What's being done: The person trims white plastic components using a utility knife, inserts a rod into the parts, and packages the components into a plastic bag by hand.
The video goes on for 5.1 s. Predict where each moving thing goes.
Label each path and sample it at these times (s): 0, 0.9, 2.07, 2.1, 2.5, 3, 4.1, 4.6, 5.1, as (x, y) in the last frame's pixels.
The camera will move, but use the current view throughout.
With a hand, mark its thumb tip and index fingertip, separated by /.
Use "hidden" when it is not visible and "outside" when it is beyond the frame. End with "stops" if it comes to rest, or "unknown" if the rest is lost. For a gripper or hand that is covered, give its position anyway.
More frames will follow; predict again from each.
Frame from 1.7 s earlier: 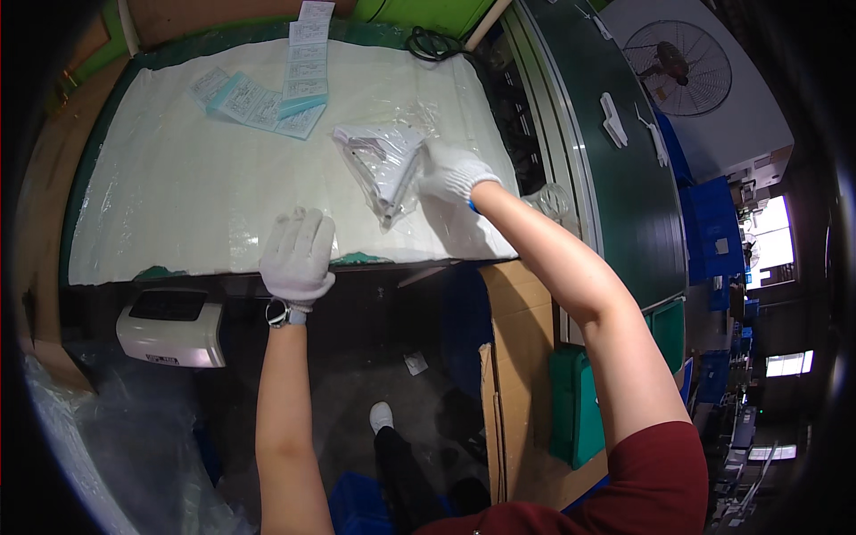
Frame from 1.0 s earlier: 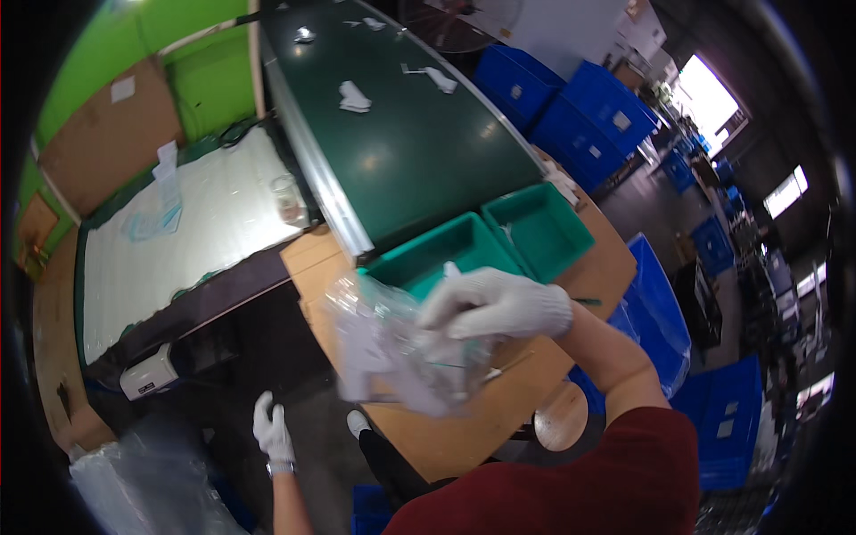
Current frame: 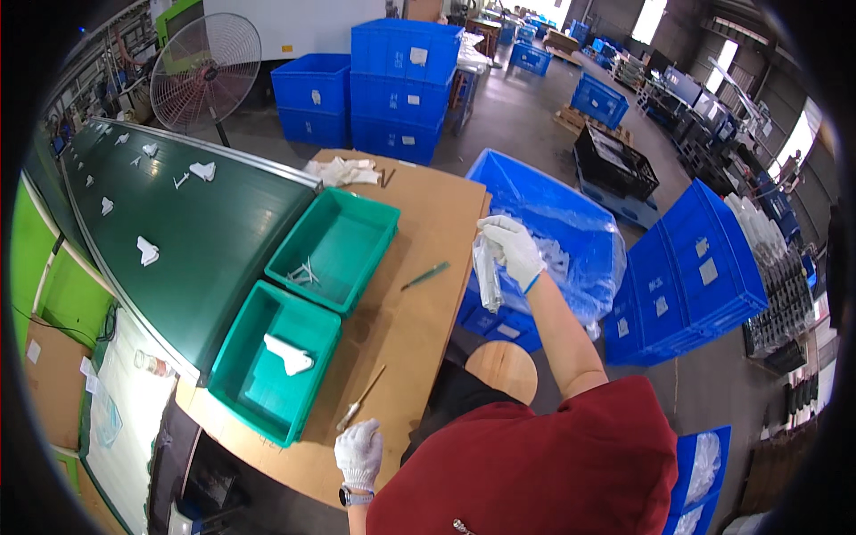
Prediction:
clear plastic bag of white parts: (487, 272) (406, 199) (404, 208) (404, 205) (406, 210) (410, 207) (413, 211) (417, 206) (409, 202)
left hand: (376, 435)/(374, 427) (375, 402)/(370, 397) (418, 250)/(398, 244) (415, 249)/(393, 242) (412, 233)/(398, 231) (418, 229)/(398, 230) (429, 232)/(410, 228) (418, 235)/(396, 220) (436, 219)/(428, 199)
right hand: (485, 229)/(479, 228) (422, 225)/(415, 210) (425, 214)/(420, 209) (426, 215)/(420, 208) (419, 206)/(411, 201) (433, 229)/(430, 225) (436, 225)/(433, 225) (446, 233)/(438, 228) (397, 212)/(387, 204)

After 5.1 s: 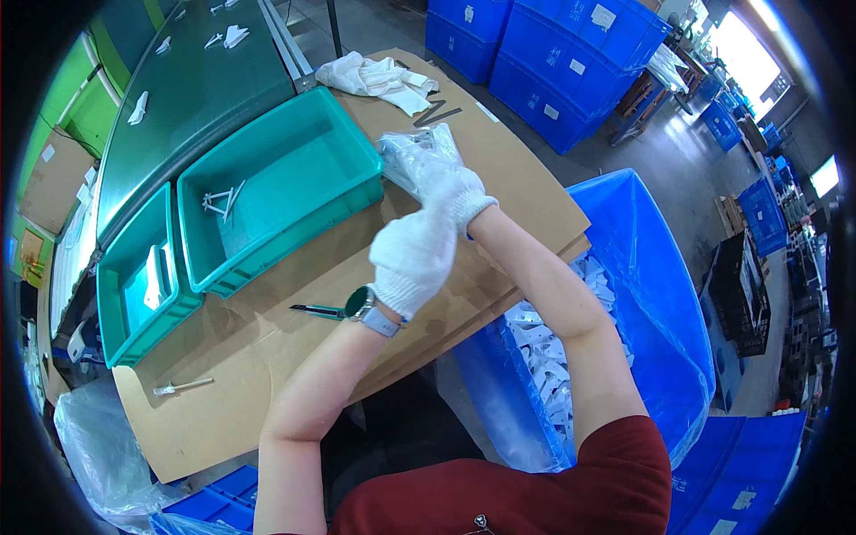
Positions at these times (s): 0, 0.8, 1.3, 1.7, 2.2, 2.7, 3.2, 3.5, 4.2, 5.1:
clear plastic bag of white parts: (421, 163) (472, 184) (482, 190) (485, 193) (487, 191) (490, 194) (486, 196) (504, 213) (396, 149) (394, 165)
left hand: (441, 221)/(441, 173) (421, 199)/(411, 170) (429, 196)/(419, 196) (428, 197)/(425, 197) (431, 199)/(435, 192) (427, 188)/(435, 184) (407, 172)/(412, 170) (467, 203)/(487, 163) (415, 261)/(417, 254) outside
right hand: (398, 171)/(393, 149) (458, 212)/(446, 198) (450, 208)/(447, 191) (452, 204)/(454, 191) (446, 209)/(447, 193) (455, 208)/(447, 189) (499, 230)/(491, 211) (537, 252)/(532, 241) (443, 188)/(439, 179) (273, 303)/(263, 303)

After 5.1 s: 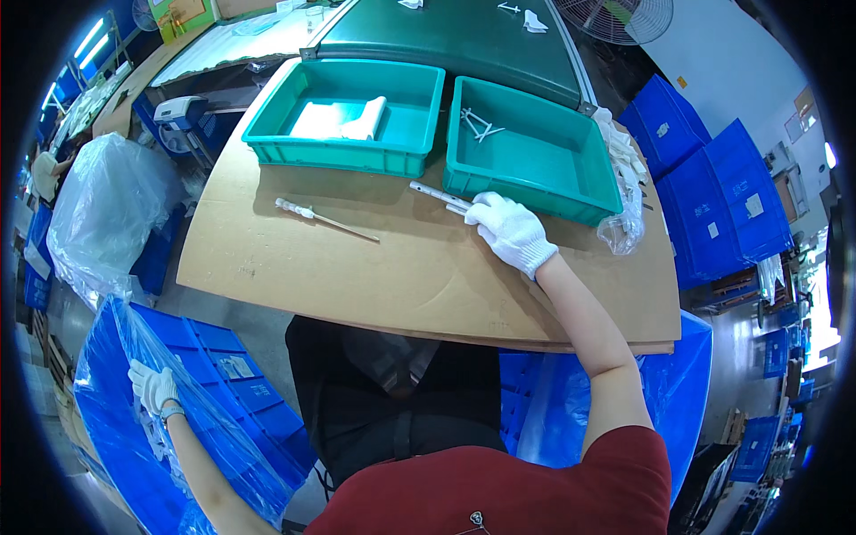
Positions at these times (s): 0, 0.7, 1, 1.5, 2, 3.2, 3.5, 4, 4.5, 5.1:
grey metal rod with holes: (457, 210) (477, 211) (477, 211) (477, 211) (477, 211) (468, 223) (457, 218) (423, 102) (401, 11) (395, 15)
white angled plastic component: (412, 3) (412, 3) (412, 3) (412, 3) (412, 3) (412, 3) (412, 3) (412, 3) (411, 4) (355, 29)
left hand: (161, 371)/(129, 360) (158, 378)/(158, 378) (194, 402)/(184, 396) (331, 392)/(324, 389) (337, 413)/(327, 414) (333, 320)/(328, 308) (347, 306)/(346, 293) (342, 270)/(340, 259) (316, 272)/(315, 270) (310, 265)/(304, 252)
right hand: (479, 228)/(471, 222) (403, 352)/(396, 335) (407, 355)/(406, 318) (376, 327)/(383, 318) (402, 349)/(412, 343) (487, 227)/(485, 225) (475, 227)/(473, 220) (449, 108)/(439, 100) (405, 11)/(422, 7) (389, 33)/(388, 42)

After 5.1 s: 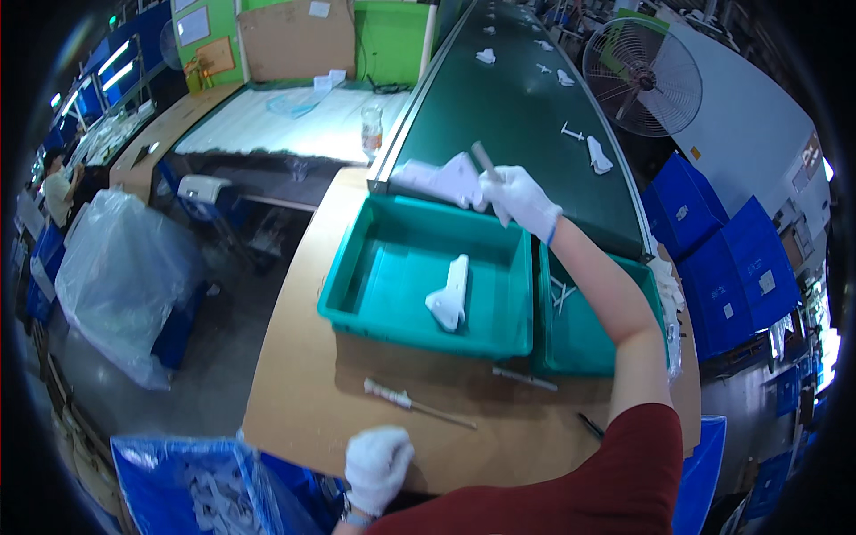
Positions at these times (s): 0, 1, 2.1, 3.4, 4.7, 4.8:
grey metal rod with holes: (488, 166) (403, 479) (416, 448) (417, 448) (442, 343) (477, 313)
white angled plastic component: (444, 181) (327, 453) (321, 450) (328, 449) (344, 420) (367, 426)
left hand: (408, 451)/(403, 442) (292, 447)/(311, 427) (338, 467)/(279, 451) (352, 464)/(292, 454) (345, 433)/(299, 409) (365, 438)/(319, 410)
right hand: (481, 189)/(477, 197) (431, 477)/(413, 475) (421, 436)/(407, 444) (422, 440)/(417, 441) (469, 360)/(465, 337) (498, 334)/(498, 313)

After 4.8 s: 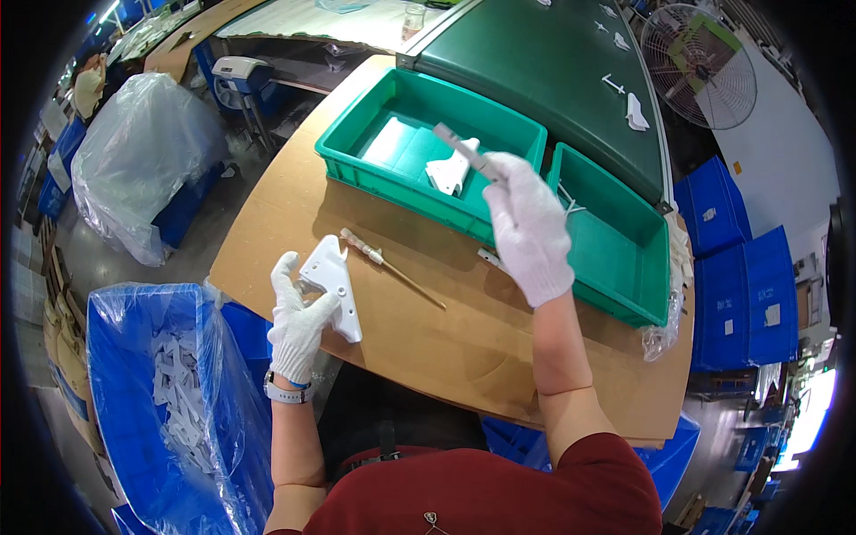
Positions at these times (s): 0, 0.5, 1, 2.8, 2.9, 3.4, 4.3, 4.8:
grey metal rod with holes: (468, 152) (511, 147) (491, 167) (557, 227) (613, 170) (642, 126) (418, 230) (350, 300)
white angled plastic component: (333, 284) (344, 285) (354, 275) (316, 332) stops
white angled plastic component: (635, 114) (635, 114) (635, 114) (635, 114) (635, 114) (623, 115) (388, 259) (245, 277)
left hand: (326, 294)/(290, 257) (327, 299)/(303, 266) (364, 334)/(350, 290) (431, 377)/(437, 344) (428, 374)/(433, 348) (403, 356)/(401, 330) (367, 253)/(366, 208) (218, 282)/(238, 244)
right hand: (488, 189)/(492, 161) (531, 183)/(535, 164) (509, 190)/(517, 179) (565, 257)/(565, 235) (619, 197)/(621, 177) (621, 106)/(631, 140) (427, 272)/(426, 245) (381, 317)/(359, 292)

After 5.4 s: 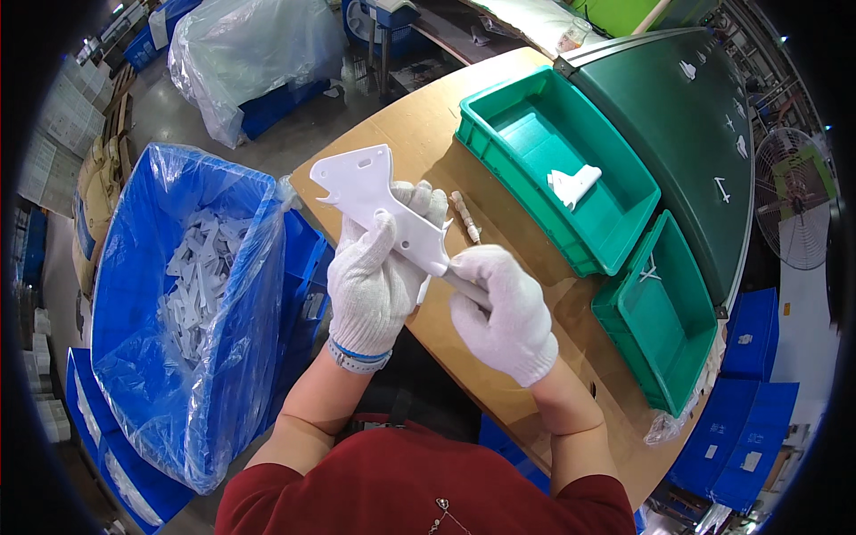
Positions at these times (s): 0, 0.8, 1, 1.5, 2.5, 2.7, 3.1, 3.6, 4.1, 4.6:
grey metal rod with holes: (465, 286) (465, 264) (465, 264) (464, 265) (461, 268) (454, 277) (491, 255) (510, 288) (661, 453) hidden
white angled plastic component: (377, 205) (359, 194) (361, 193) (361, 192) (364, 194) (363, 194) (345, 188) (456, 290) (540, 323) (537, 325)
left hand: (375, 215)/(385, 181) (397, 237)/(381, 165) (397, 235)/(382, 164) (396, 235)/(376, 165) (394, 233)/(377, 165) (386, 238)/(374, 170) (339, 216)/(338, 170) (435, 318)/(444, 274) (505, 337)/(502, 284) (475, 360)/(498, 308)
right hand: (451, 288)/(454, 271) (480, 267)/(465, 252) (480, 267)/(466, 250) (481, 270)/(466, 253) (477, 270)/(462, 255) (446, 290)/(440, 261) (504, 285)/(511, 279) (520, 324)/(530, 309) (647, 464)/(663, 464) (666, 415)/(689, 403)

